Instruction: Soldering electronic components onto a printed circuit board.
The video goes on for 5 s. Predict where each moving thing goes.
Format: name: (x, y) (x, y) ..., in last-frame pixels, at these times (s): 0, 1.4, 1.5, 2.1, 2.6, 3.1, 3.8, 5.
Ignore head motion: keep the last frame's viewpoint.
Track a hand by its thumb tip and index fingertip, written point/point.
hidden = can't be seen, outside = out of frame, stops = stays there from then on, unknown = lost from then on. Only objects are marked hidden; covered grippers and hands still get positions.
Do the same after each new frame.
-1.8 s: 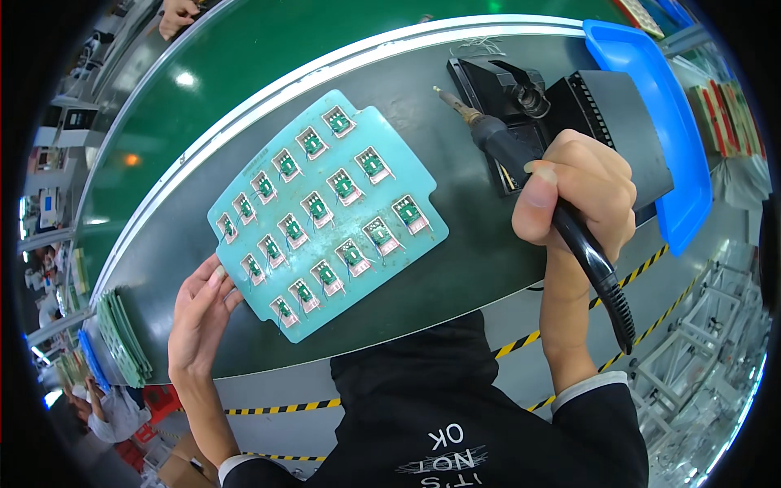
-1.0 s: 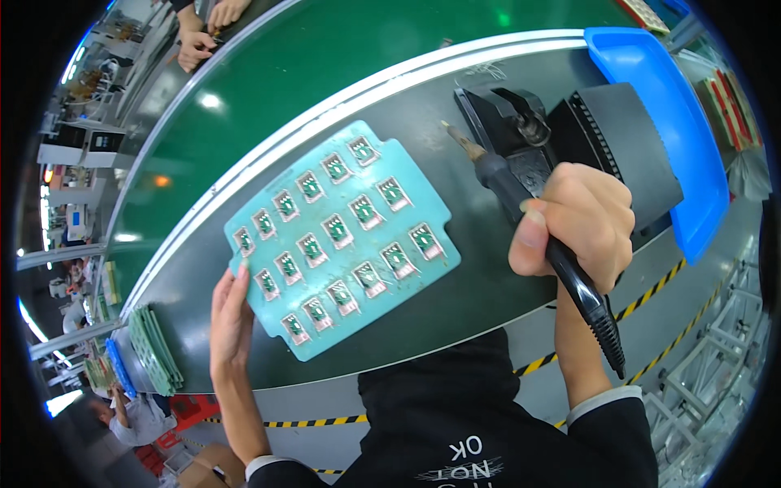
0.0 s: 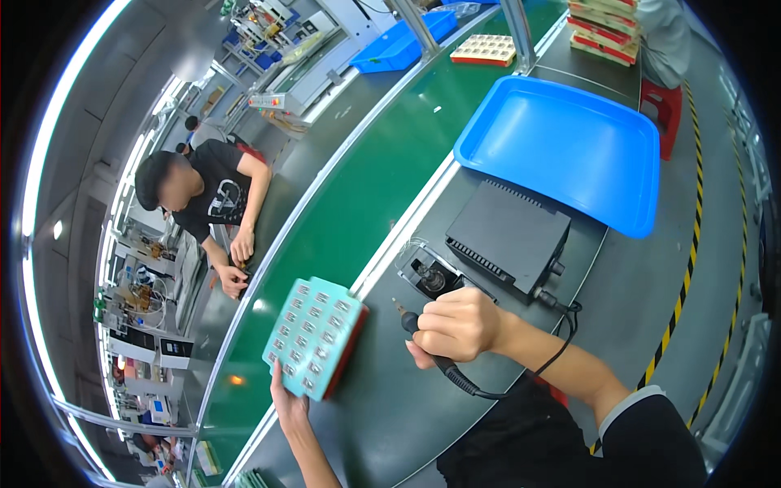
teal perforated fixture cover: (312, 337) (308, 283) (306, 284) (306, 274) (230, 371) outside outside outside
cream component tray with red base: (332, 344) (305, 291) (301, 294) (310, 285) stops
left hand: (277, 362)/(285, 350) (310, 321)/(320, 306) (305, 318)/(320, 304) (297, 295)/(312, 288) (219, 413)/(238, 406) outside outside (339, 443)/(336, 459)
right hand: (418, 337)/(435, 336) (415, 337)/(419, 342) (412, 338)/(416, 343) (416, 336)/(417, 339) (416, 337)/(422, 344) (420, 336)/(431, 331) (411, 343)/(418, 343) (425, 352)/(436, 353)

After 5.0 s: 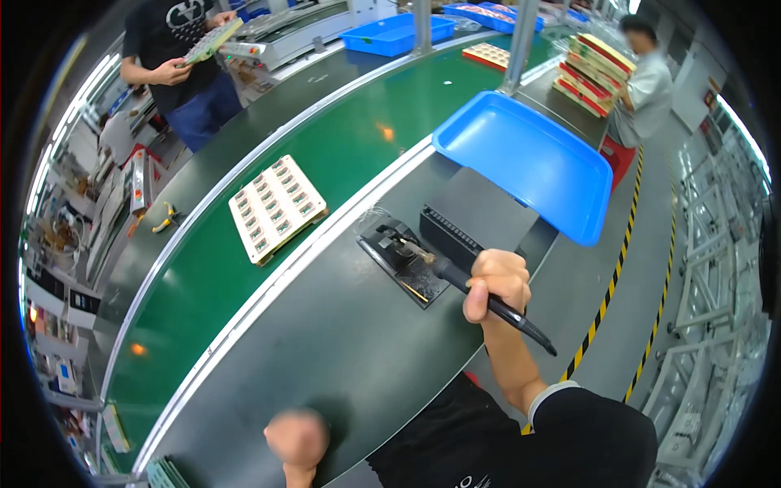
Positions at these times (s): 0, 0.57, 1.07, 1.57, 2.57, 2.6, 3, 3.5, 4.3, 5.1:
teal fixture loaded with circuit boards: (212, 40) (212, 40) (212, 40) (210, 441) (272, 435) (277, 435) (320, 381) (354, 377) (431, 357) (395, 375)
left hand: (309, 413)/(306, 435) (365, 433)/(352, 453) (326, 467)/(328, 484) (192, 476)/(193, 465) (246, 378)/(250, 370) (255, 377)/(258, 367) (351, 368)/(349, 357) (231, 354)/(242, 338) (202, 370)/(258, 334) (249, 362)/(254, 336)
right hand: (479, 277)/(487, 279) (440, 282)/(451, 284) (469, 254)/(472, 252) (477, 252)/(484, 251) (440, 296)/(448, 300) (439, 297)/(447, 302) (448, 294)/(457, 295) (472, 289)/(477, 299) (486, 286)/(490, 294) (475, 295)/(486, 307)

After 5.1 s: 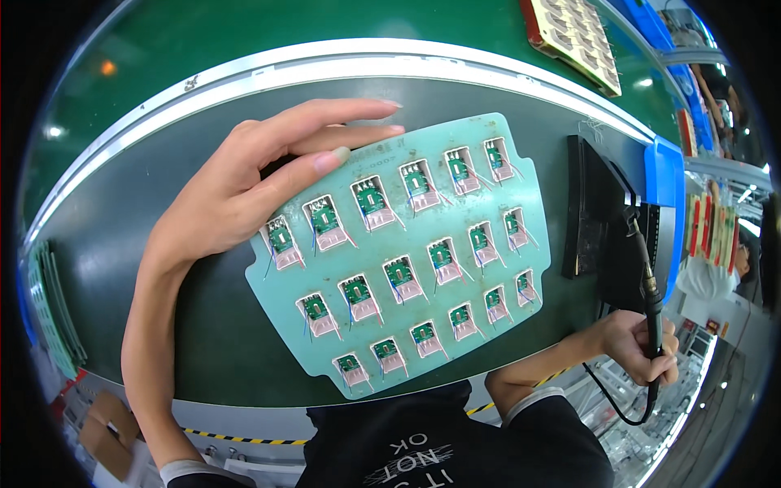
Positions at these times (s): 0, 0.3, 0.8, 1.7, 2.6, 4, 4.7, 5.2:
teal fixture loaded with circuit boards: (412, 262) (423, 258) (431, 249) (434, 247) (425, 256) (414, 264) stops
left hand: (334, 156)/(389, 110) (332, 155)/(382, 116) (324, 160)/(379, 148) (332, 156)/(377, 141) (342, 149)/(384, 127) (355, 152)/(391, 137) (354, 149)/(387, 134) (356, 149)/(390, 131)
right hand: (676, 354)/(657, 357) (672, 359)/(656, 356) (670, 359)/(660, 352) (665, 368)/(657, 358) (670, 357)/(655, 355) (668, 341)/(657, 339) stops

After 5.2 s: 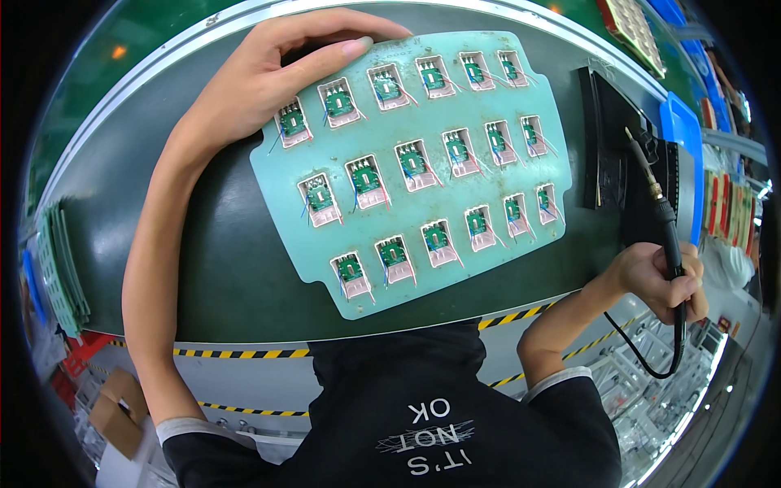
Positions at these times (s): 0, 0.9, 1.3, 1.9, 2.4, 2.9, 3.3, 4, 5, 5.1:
teal fixture loaded with circuit boards: (422, 165) (423, 163) (422, 162) (417, 163) (410, 164) (418, 163) (421, 163) (429, 165) (387, 154) (386, 155)
left hand: (360, 48)/(395, 41) (360, 49)/(390, 40) (356, 47)/(389, 37) (340, 50)/(372, 37) (333, 50)/(364, 36) (339, 50)/(371, 37) (340, 52)/(376, 42) (344, 66)/(380, 44) (254, 161)/(279, 164) (256, 162)/(280, 168)
right hand: (700, 277)/(687, 282) (698, 281)/(686, 282) (696, 287)/(685, 287) (688, 290)/(682, 286) (690, 292)/(682, 284) (688, 294)/(676, 284) (683, 290)/(677, 288) (695, 310)/(685, 301) (658, 312)/(652, 299) (663, 309)/(656, 296)

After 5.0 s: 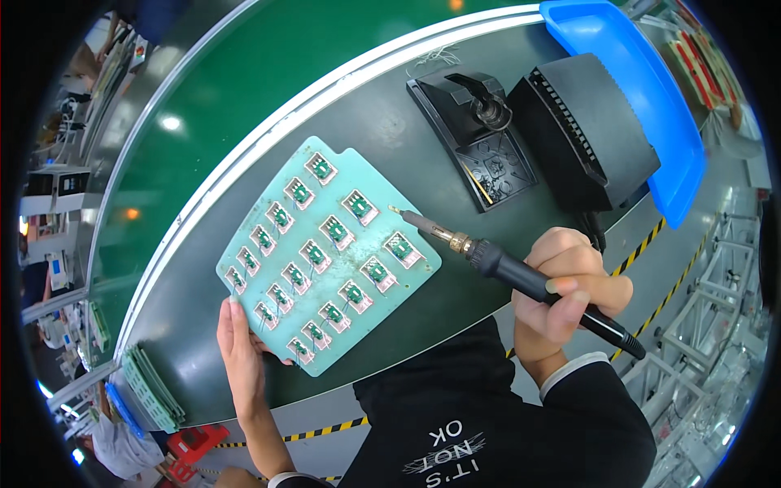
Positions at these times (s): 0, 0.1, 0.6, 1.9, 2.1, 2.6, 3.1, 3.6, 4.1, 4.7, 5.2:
teal fixture loaded with circuit boards: (317, 256) (316, 257) (309, 256) (324, 263) (324, 261) (323, 261) (313, 254) (297, 266) (300, 274) (317, 263) (328, 263)
left hand: (235, 301)/(254, 294) (236, 301)/(255, 296) (236, 302)/(253, 297) (237, 309)/(253, 299) (238, 308)/(254, 299) (237, 309)/(253, 299) (231, 300)/(246, 290) (219, 302)/(234, 298) (223, 311)/(240, 308) (229, 309)/(245, 299) (231, 307)/(247, 295)
right hand: (569, 302)/(571, 284) (573, 297)/(572, 279) (522, 321)/(545, 283) (495, 334)/(519, 315) (496, 331)/(519, 312) (641, 307)/(637, 294) (678, 268)/(656, 267) (631, 171)/(621, 190) (616, 163)/(604, 185) (624, 172)/(617, 189) (630, 191)/(623, 206)

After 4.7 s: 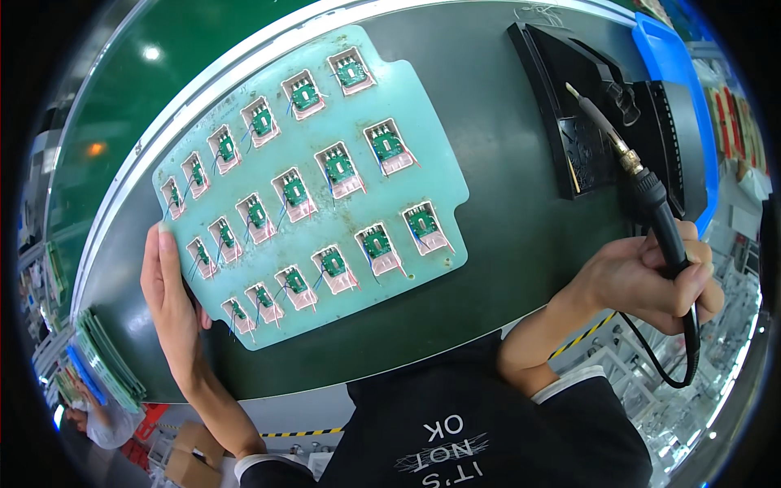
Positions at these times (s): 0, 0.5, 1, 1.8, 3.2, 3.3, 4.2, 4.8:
teal fixture loaded with circuit boards: (290, 198) (306, 203) (315, 209) (315, 210) (306, 207) (306, 207) (288, 207) (299, 205)
right hand: (706, 263)/(684, 269) (702, 284)/(683, 289) (705, 286)/(681, 293) (697, 282)/(677, 293) stops

